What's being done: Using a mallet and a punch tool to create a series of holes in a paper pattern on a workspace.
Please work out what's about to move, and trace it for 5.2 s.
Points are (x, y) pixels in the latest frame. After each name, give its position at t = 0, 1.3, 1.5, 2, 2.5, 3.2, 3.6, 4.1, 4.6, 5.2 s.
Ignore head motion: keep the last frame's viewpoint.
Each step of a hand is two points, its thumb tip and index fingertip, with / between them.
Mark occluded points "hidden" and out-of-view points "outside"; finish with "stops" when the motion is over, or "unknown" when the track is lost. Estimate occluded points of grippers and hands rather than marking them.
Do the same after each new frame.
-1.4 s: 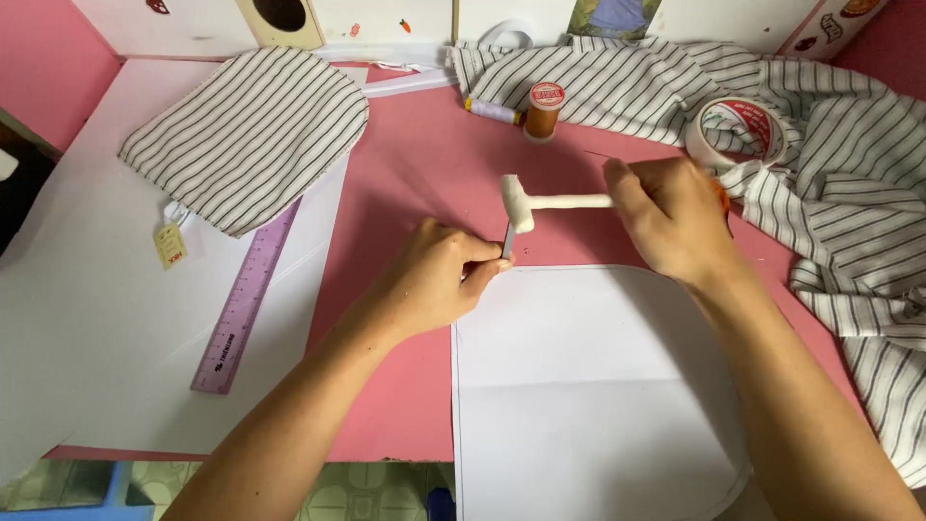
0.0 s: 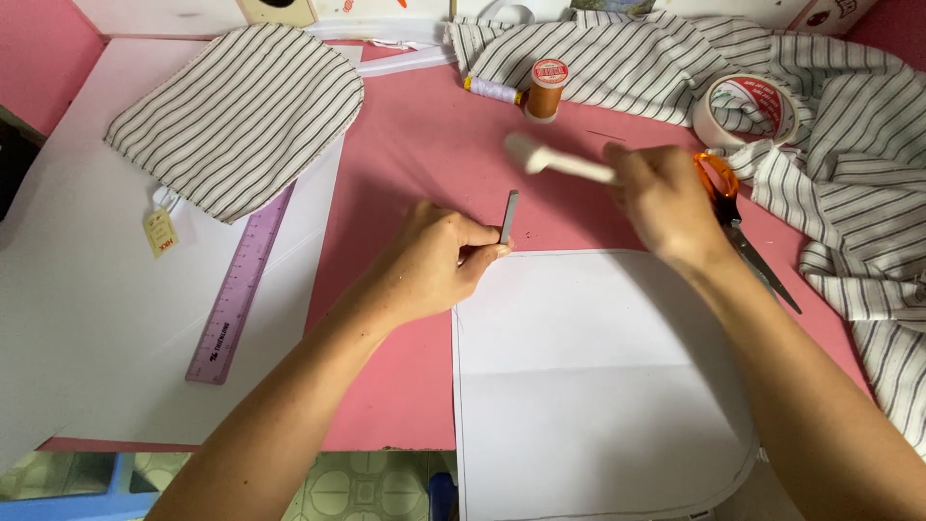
small white mallet: (564, 164) (565, 134) (563, 134) (651, 102) (558, 189) (559, 168) (550, 174) (549, 172) (550, 161) (566, 159)
metal punch tool: (508, 220) (504, 216) (504, 216) (502, 219) (501, 223) (490, 206) (497, 215) (497, 214) (502, 216) (488, 206)
left hand: (501, 244)/(471, 265) (489, 249)/(482, 257) (491, 247)/(466, 259) (485, 250)/(494, 249) (483, 252)/(493, 258) (479, 247)/(489, 247) (479, 248)/(489, 248) (481, 248)/(488, 245) (485, 249)/(494, 244) (477, 248)/(484, 245)
right hand: (610, 153)/(614, 204) (601, 136)/(597, 202) (601, 136)/(599, 204) (631, 107)/(650, 182) (607, 157)/(636, 214) (570, 160)/(591, 214) (565, 162)/(586, 217) (566, 159)/(590, 214) (602, 148)/(610, 201) (583, 161)/(595, 214)

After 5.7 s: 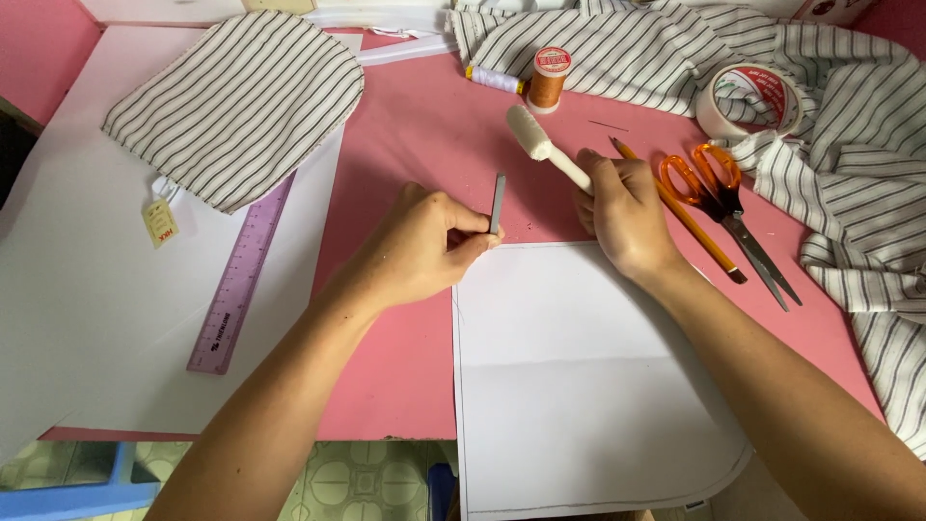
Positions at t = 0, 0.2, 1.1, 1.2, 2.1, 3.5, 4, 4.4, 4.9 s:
small white mallet: (556, 156) (566, 133) (622, 117) (595, 137) (555, 166) (706, 94) (549, 186) (540, 121) (551, 145)
metal punch tool: (496, 207) (499, 209) (497, 213) (495, 202) (499, 210) (496, 217) (494, 220) (491, 201) (470, 174)
left hand: (481, 240)/(487, 246) (482, 241)/(490, 242) (480, 244)/(491, 241) (479, 236)/(493, 242) (479, 240)/(490, 240) (474, 245)/(487, 241) (477, 241)/(489, 241) (477, 232)/(473, 252) (467, 203)/(465, 224)
right hand: (578, 153)/(594, 208) (596, 140)/(611, 190) (635, 123)/(634, 176) (606, 143)/(612, 191) (581, 156)/(594, 211) (702, 76)/(688, 149) (609, 137)/(653, 209) (563, 158)/(581, 203) (581, 195)/(599, 205)

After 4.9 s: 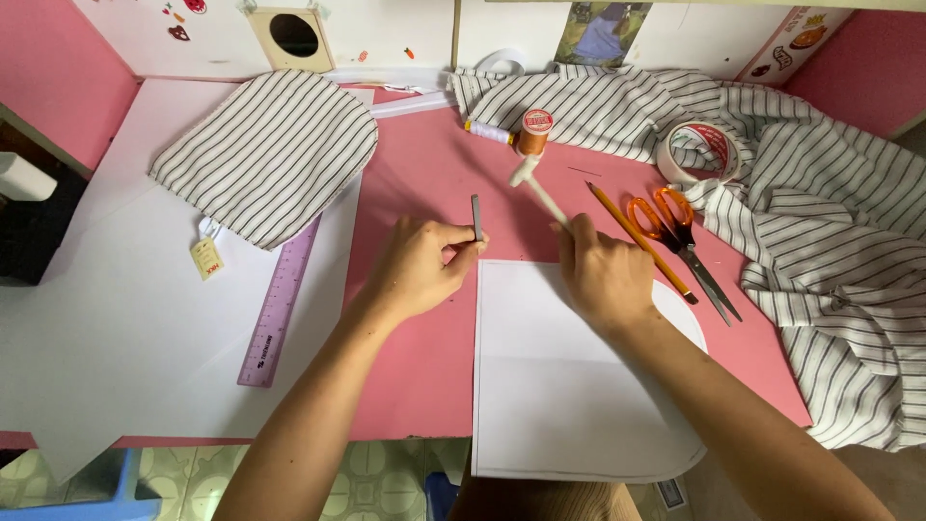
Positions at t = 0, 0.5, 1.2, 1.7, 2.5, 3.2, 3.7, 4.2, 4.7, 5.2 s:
small white mallet: (541, 194) (576, 134) (576, 148) (612, 127) (569, 159) (549, 161) (551, 161) (646, 160) (605, 175) (564, 175)
metal punch tool: (477, 221) (515, 257) (538, 191) (579, 181) (551, 196) (537, 209) (537, 209) (539, 210) (541, 213) (524, 202)
white paper pattern: (586, 368) (599, 352) stops
left hand: (475, 244)/(473, 262) (534, 291)/(539, 277) (536, 226)/(549, 205) (466, 157)/(439, 205) (546, 229)/(549, 218) (520, 231)/(531, 225) (524, 233)/(533, 224) (530, 228)/(505, 244) (527, 236)/(536, 230) (521, 232)/(532, 229)
right hand: (566, 235)/(581, 243) (585, 170)/(575, 205) (559, 190)/(561, 190) (576, 170)/(576, 185) (542, 190)/(550, 207) (573, 164)/(563, 193) (579, 158)/(574, 206) (664, 122)/(689, 189) (644, 146)/(660, 200) (599, 164)/(603, 224)

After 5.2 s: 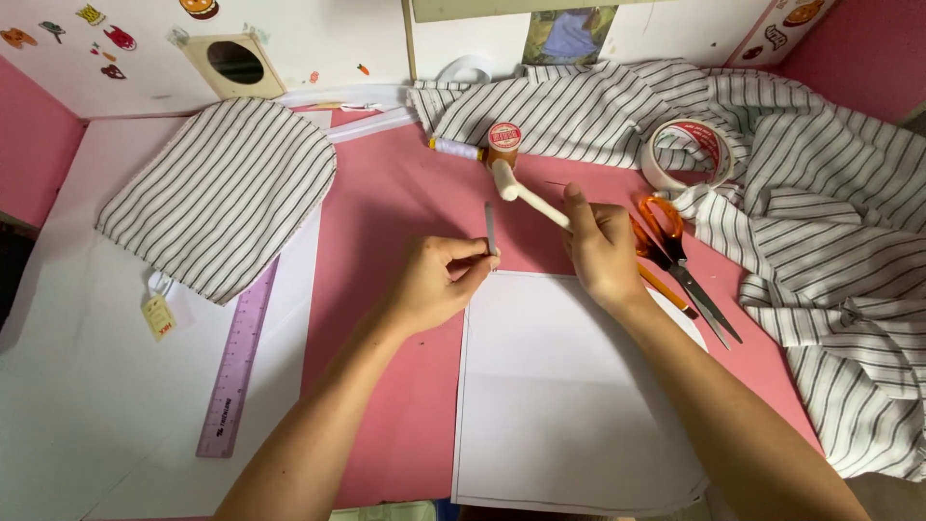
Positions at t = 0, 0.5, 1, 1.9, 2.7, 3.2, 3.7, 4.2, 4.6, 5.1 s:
small white mallet: (532, 200) (539, 194) (562, 179) (633, 165) (535, 195) (532, 190) (533, 189) (629, 160) (618, 185) (527, 212)
metal punch tool: (491, 233) (501, 245) (500, 246) (504, 250) (497, 245) (497, 244) (499, 245) (498, 250) (499, 249) (490, 237)
right hand: (570, 185)/(578, 252) (576, 182)/(579, 251) (600, 172)/(599, 235) (644, 168)/(654, 214) (569, 184)/(570, 252) (570, 184)/(571, 250) (570, 181)/(574, 246) (606, 160)/(634, 218) (618, 177)/(647, 214) (561, 198)/(574, 252)

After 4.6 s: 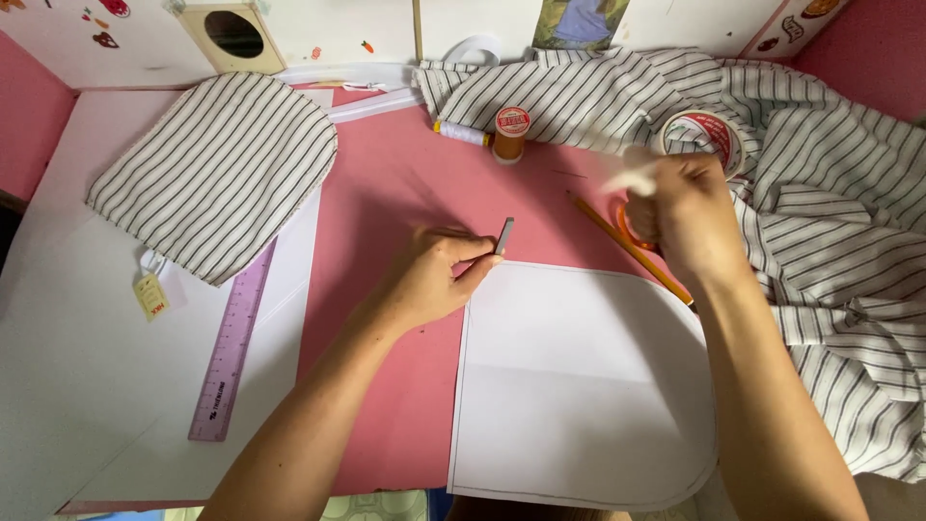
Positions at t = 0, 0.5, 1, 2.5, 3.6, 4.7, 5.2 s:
small white mallet: (631, 174) (534, 200) (534, 197) (555, 187) (537, 193) stops
metal punch tool: (503, 237) (495, 224) (497, 231) (487, 222) (500, 228) stops
right hand: (631, 166)/(661, 205) (569, 187)/(581, 243) (568, 182)/(577, 238) (572, 166)/(586, 240) (570, 184)/(577, 239) stops

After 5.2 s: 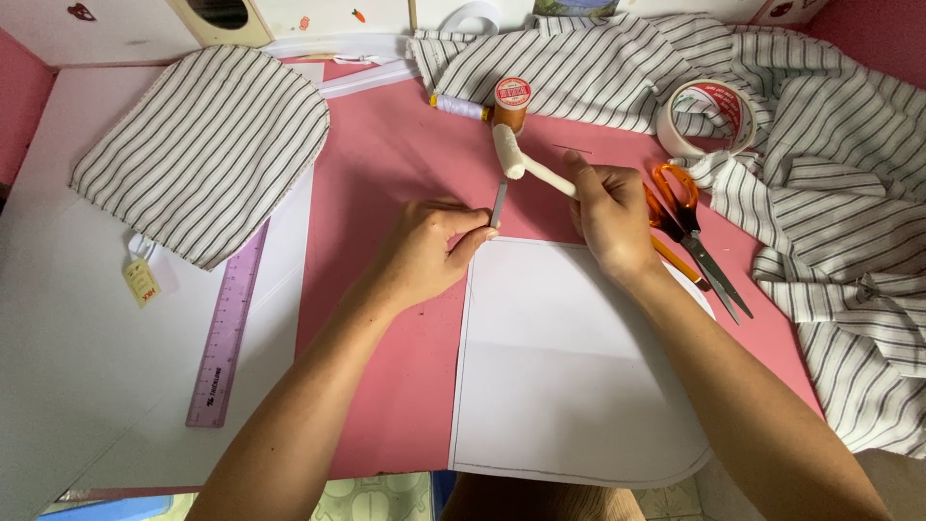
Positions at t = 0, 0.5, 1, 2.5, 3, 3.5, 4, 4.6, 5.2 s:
small white mallet: (537, 169) (534, 170) (554, 182) (524, 174) (587, 128) (551, 170) (519, 180) (519, 187) (587, 136)
metal punch tool: (498, 207) (501, 206) (501, 211) (494, 208) (496, 206) (496, 205) (463, 184) (489, 213) (492, 207)
left hand: (482, 233)/(498, 228) (484, 235)/(497, 230) (484, 235)/(497, 227) (478, 231)/(496, 218) (478, 236)/(495, 224) (477, 234)/(492, 224) (474, 218)/(480, 202) (477, 227)/(493, 218) (478, 233)/(492, 228)
right hand: (570, 156)/(577, 217) (572, 157)/(578, 216) (601, 166)/(631, 212) (565, 159)/(571, 224) (587, 146)/(602, 203) (624, 148)/(635, 202) (563, 162)/(574, 221) (564, 161)/(576, 224) (598, 136)/(605, 199)

